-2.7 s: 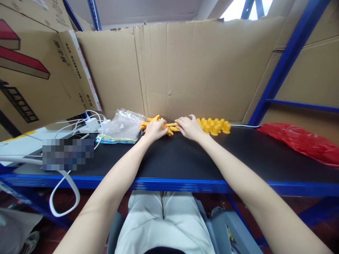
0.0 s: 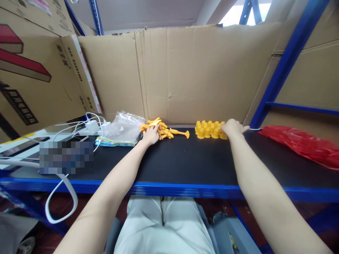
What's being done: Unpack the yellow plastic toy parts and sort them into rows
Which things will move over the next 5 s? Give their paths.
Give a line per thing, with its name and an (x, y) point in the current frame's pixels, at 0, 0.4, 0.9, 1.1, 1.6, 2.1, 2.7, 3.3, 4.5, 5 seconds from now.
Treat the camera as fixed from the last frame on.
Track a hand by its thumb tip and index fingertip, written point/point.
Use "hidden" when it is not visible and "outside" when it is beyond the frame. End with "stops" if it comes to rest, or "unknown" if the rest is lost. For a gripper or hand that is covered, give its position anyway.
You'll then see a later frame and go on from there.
yellow T-handle corkscrew: (184, 134) (184, 134) (181, 136) (183, 137) (181, 130) (166, 125) (166, 126) (168, 126) (157, 126) hidden
yellow plastic corkscrew sleeve: (174, 131) (174, 131) (175, 134) (177, 135) (190, 118) (176, 123) (177, 125) (188, 123) (232, 134) (232, 133)
left hand: (157, 132)/(159, 125) (160, 130)/(160, 124) (163, 131)/(162, 124) (163, 131)/(160, 124) (171, 129)/(170, 119) (164, 127)/(164, 121) (163, 129)/(163, 123) (164, 129)/(163, 126) (160, 133)/(159, 123) (157, 132)/(157, 120)
right hand: (223, 126)/(225, 126) (182, 133)/(181, 128) (180, 137)/(181, 136) (183, 137)/(184, 137) (183, 124)/(184, 125) (176, 121)/(178, 123) (180, 128)/(178, 124) (187, 123)/(184, 121) (236, 130)/(236, 129) (243, 131)/(240, 131)

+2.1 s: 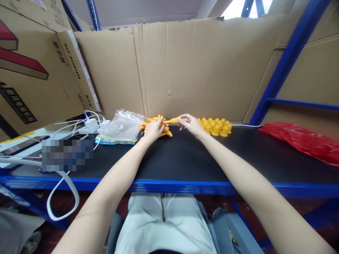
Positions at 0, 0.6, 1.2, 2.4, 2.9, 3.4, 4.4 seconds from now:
yellow T-handle corkscrew: (166, 122) (166, 123) (168, 123) (156, 124) hidden hidden hidden
yellow plastic corkscrew sleeve: (176, 121) (177, 122) (188, 120) (233, 131) (233, 130) (233, 130) hidden
left hand: (164, 125)/(164, 118) (163, 126)/(163, 121) (164, 127)/(163, 124) (160, 130)/(159, 121) (157, 130)/(157, 118) (155, 130)/(156, 120) (154, 130)/(157, 126)
right hand: (176, 119)/(178, 120) (180, 126)/(178, 121) (188, 121)/(184, 119) (236, 127)/(236, 126) (243, 128)/(240, 128) (241, 127)/(239, 127) unknown

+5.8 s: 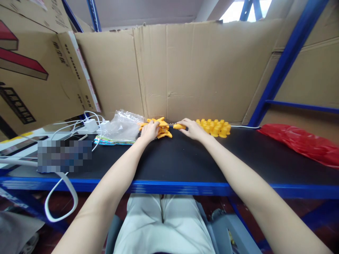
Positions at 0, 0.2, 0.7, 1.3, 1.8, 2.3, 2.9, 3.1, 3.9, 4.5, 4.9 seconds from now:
yellow T-handle corkscrew: (160, 123) (160, 123) (160, 125) (166, 128) stops
left hand: (159, 127)/(159, 124) (158, 127)/(158, 125) (157, 127)/(156, 126) (165, 131)/(165, 127) stops
right hand: (180, 129)/(176, 124) (179, 131)/(176, 127) (181, 133)/(179, 130) (179, 133)/(176, 129) (179, 132)/(176, 127) (179, 126)/(179, 130) (180, 123)/(180, 132) (180, 128)/(179, 127) stops

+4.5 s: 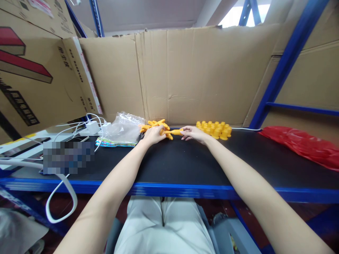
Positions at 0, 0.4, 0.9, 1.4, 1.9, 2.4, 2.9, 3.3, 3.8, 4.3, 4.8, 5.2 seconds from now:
yellow plastic corkscrew sleeve: (177, 132) (176, 131) (173, 133) (175, 129) (193, 128) (197, 128) (199, 128) (199, 128) hidden hidden hidden hidden
yellow T-handle corkscrew: (167, 132) (166, 131) (163, 132) (164, 129) (188, 123) (190, 127) (192, 127) (192, 127) (192, 127) (192, 127) (192, 127) hidden
yellow plastic corkscrew sleeve: hidden hidden hidden hidden hidden hidden hidden (207, 128) (193, 133) (185, 132) (178, 135) (179, 134)
yellow T-handle corkscrew: hidden hidden hidden hidden hidden hidden hidden hidden (165, 137) (162, 147) (162, 151) (162, 151)
left hand: (165, 134)/(165, 131) (165, 133)/(165, 129) (161, 133)/(162, 128) (163, 131)/(163, 125) (164, 133)/(168, 127) (164, 133)/(166, 129) (162, 132)/(163, 129) (160, 132)/(163, 127) (155, 127)/(155, 117) (153, 124)/(157, 116) (158, 127)/(158, 125) (157, 128)/(157, 128)
right hand: (180, 133)/(180, 131) (180, 133)/(180, 129) (176, 138)/(176, 132) (177, 134)/(178, 128) (193, 128)/(190, 127) (189, 133)/(187, 135) (195, 133)/(190, 134) (205, 123)/(203, 124) (192, 139)/(194, 137) (186, 137)/(185, 133) (177, 139)/(176, 135) (179, 138)/(178, 134)

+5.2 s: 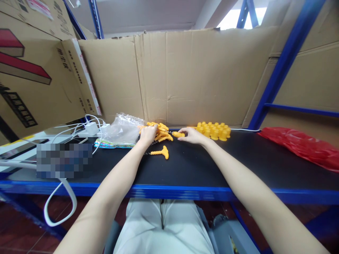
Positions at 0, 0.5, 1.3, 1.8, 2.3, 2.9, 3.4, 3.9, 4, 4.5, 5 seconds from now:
yellow T-handle corkscrew: (153, 125) (153, 125) (156, 126) (164, 127) (167, 132) stops
left hand: (156, 129)/(156, 129) (155, 129)/(156, 128) (157, 130)/(157, 129) (162, 130)/(162, 126) (165, 135)/(162, 132) stops
right hand: (178, 139)/(177, 135) (180, 138)/(179, 134) (181, 137)/(180, 134) (179, 136)/(177, 133) (180, 133)/(180, 133) (180, 128)/(180, 134) (180, 127)/(179, 133) (178, 128)/(178, 133) (178, 131)/(178, 131) (179, 130)/(178, 130) (179, 127)/(179, 133)

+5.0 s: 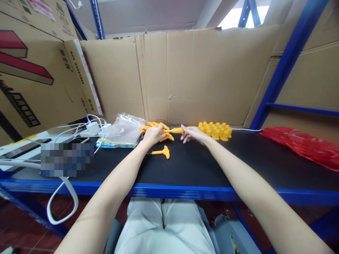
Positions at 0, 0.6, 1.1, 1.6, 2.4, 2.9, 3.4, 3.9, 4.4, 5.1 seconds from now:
yellow plastic corkscrew sleeve: (177, 131) (177, 131) (178, 131) (177, 131) (191, 129) (191, 130) stops
yellow T-handle corkscrew: (167, 131) (167, 131) (167, 131) (167, 131) (186, 126) (189, 126) stops
yellow T-handle corkscrew: (163, 152) (163, 152) (163, 152) (163, 152) (163, 152) (163, 152) (163, 152) (163, 152) (164, 153) (170, 147)
yellow plastic corkscrew sleeve: hidden hidden hidden hidden hidden hidden hidden hidden (207, 135) (191, 140)
left hand: (164, 134)/(163, 129) (165, 134)/(163, 130) (165, 134)/(163, 130) (165, 134)/(163, 129) (163, 131)/(164, 127) (163, 131)/(164, 130) (164, 132)/(164, 131) (165, 137)/(165, 139) (170, 157)/(169, 151) (173, 146)/(169, 147)
right hand: (180, 127)/(180, 132) (180, 126)/(180, 135) (180, 136)/(178, 128) (180, 134)/(179, 129) (194, 130)/(191, 128) (191, 131)/(189, 130) (191, 132)/(187, 129) (196, 127)/(196, 124) (204, 132)/(206, 131) (189, 139)/(190, 134)

